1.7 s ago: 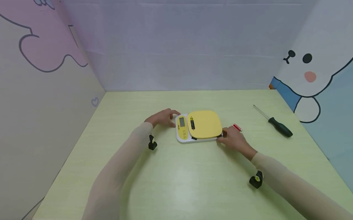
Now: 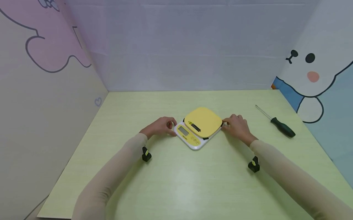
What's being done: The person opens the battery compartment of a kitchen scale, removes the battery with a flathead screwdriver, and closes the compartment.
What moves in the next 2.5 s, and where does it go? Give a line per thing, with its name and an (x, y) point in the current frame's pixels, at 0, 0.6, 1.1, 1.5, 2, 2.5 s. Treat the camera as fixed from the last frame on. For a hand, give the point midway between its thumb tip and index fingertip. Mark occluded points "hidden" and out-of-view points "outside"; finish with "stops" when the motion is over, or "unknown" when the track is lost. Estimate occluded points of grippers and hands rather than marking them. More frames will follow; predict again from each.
left hand: (175, 131) (176, 136) (177, 128) (181, 124) stops
right hand: (221, 124) (220, 122) (222, 129) (216, 138) (216, 139) (215, 133)

